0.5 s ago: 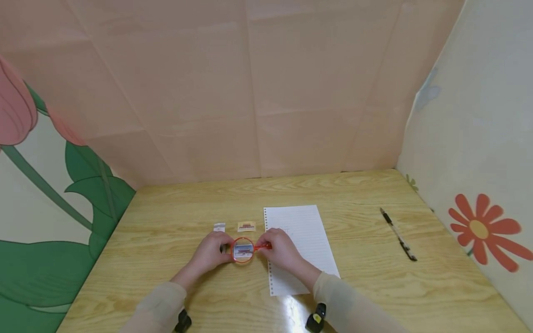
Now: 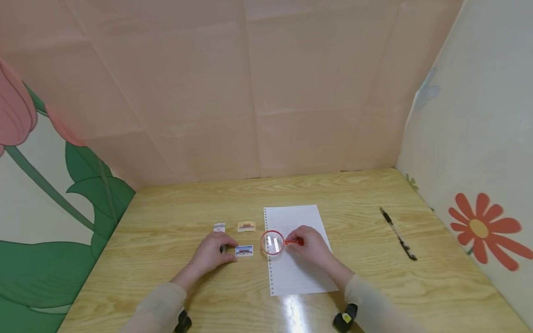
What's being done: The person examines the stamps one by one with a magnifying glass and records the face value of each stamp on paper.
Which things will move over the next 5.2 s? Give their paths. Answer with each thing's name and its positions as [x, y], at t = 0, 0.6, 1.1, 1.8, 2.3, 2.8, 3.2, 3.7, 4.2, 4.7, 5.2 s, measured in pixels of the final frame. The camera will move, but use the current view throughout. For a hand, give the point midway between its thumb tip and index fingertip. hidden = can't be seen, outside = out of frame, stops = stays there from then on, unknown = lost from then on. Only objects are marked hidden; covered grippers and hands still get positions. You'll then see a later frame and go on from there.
red magnifying glass: [281, 243] [346, 219] [354, 218] stops
black and clear pen: [398, 234] [398, 234] [398, 234] [398, 234] [398, 234] [398, 234] [399, 235] [399, 234] [399, 234] [378, 231] [345, 238]
left hand: [247, 253] [247, 252] [247, 253] [249, 251] [273, 256] [296, 263] [301, 259] [303, 262] [302, 264] unknown
right hand: [297, 245] [361, 223] [369, 221] [381, 214] [395, 213] [396, 216] [396, 218] [397, 219] [399, 219] [376, 212] [343, 220]

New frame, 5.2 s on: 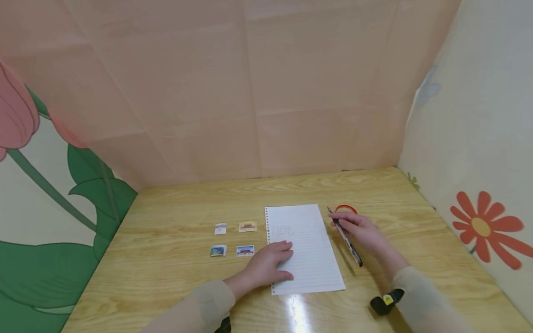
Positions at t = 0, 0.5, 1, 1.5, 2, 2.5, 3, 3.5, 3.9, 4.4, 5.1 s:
black and clear pen: [346, 238] [339, 212] [325, 217] [323, 217] [327, 218] [325, 217] [325, 219] [327, 223] [326, 218] [328, 218] [331, 222]
right hand: [344, 219] [327, 215] [317, 223] [316, 223] [320, 224] [319, 223] [318, 226] [320, 230] [320, 224] [322, 223] [325, 229]

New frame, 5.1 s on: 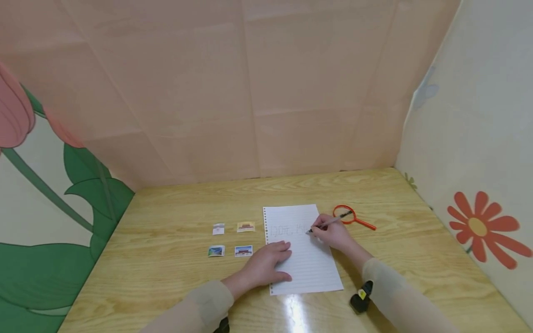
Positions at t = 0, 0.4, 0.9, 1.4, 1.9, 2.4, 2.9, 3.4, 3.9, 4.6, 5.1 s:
black and clear pen: [329, 222] [331, 217] [332, 218] [341, 219] [335, 218] [336, 217] [341, 220] stops
right hand: [323, 229] [325, 223] [324, 224] [332, 223] [329, 223] [330, 221] [333, 225] stops

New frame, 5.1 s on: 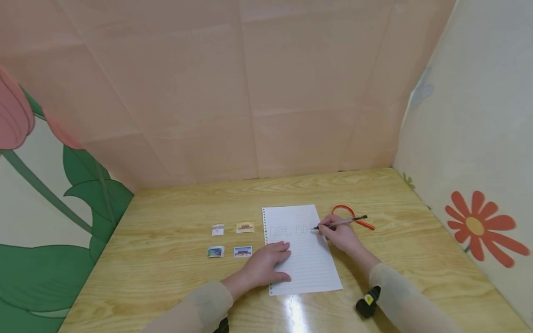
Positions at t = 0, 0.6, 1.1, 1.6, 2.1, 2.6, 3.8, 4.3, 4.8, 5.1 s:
black and clear pen: [340, 222] [352, 224] [355, 235] [363, 235] [389, 228] [396, 230] [397, 227] [389, 218] stops
right hand: [331, 227] [339, 224] [351, 221] [360, 215] [388, 211] [396, 212] [397, 216] [390, 213] [370, 221] [368, 222]

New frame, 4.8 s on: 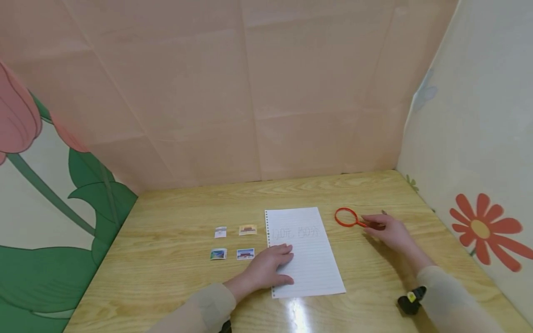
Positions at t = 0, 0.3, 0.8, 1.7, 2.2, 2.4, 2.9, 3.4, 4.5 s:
red magnifying glass: [355, 220] [354, 221] [354, 221] [351, 223] [312, 223] [292, 226] [258, 231] [239, 232] [231, 232]
right hand: [373, 224] [371, 224] [371, 224] [367, 226] [327, 227] [308, 230] [274, 233] [255, 232] [247, 232]

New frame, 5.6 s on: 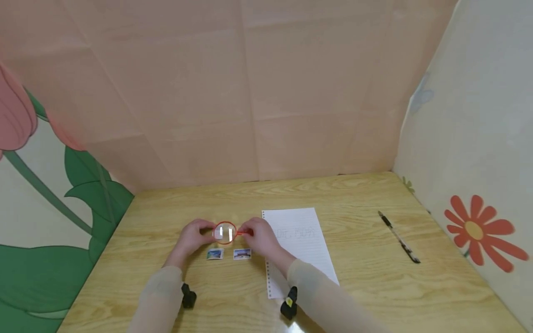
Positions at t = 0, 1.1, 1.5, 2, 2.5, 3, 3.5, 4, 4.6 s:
red magnifying glass: [233, 233] [350, 218] [354, 219] stops
black and clear pen: [399, 238] [399, 238] [399, 238] [399, 238] [399, 238] [399, 238] [398, 238] [394, 229] [386, 236]
right hand: [252, 234] [366, 222] [371, 224] [371, 224] [381, 215] [394, 220] [396, 223] [398, 223] [384, 220]

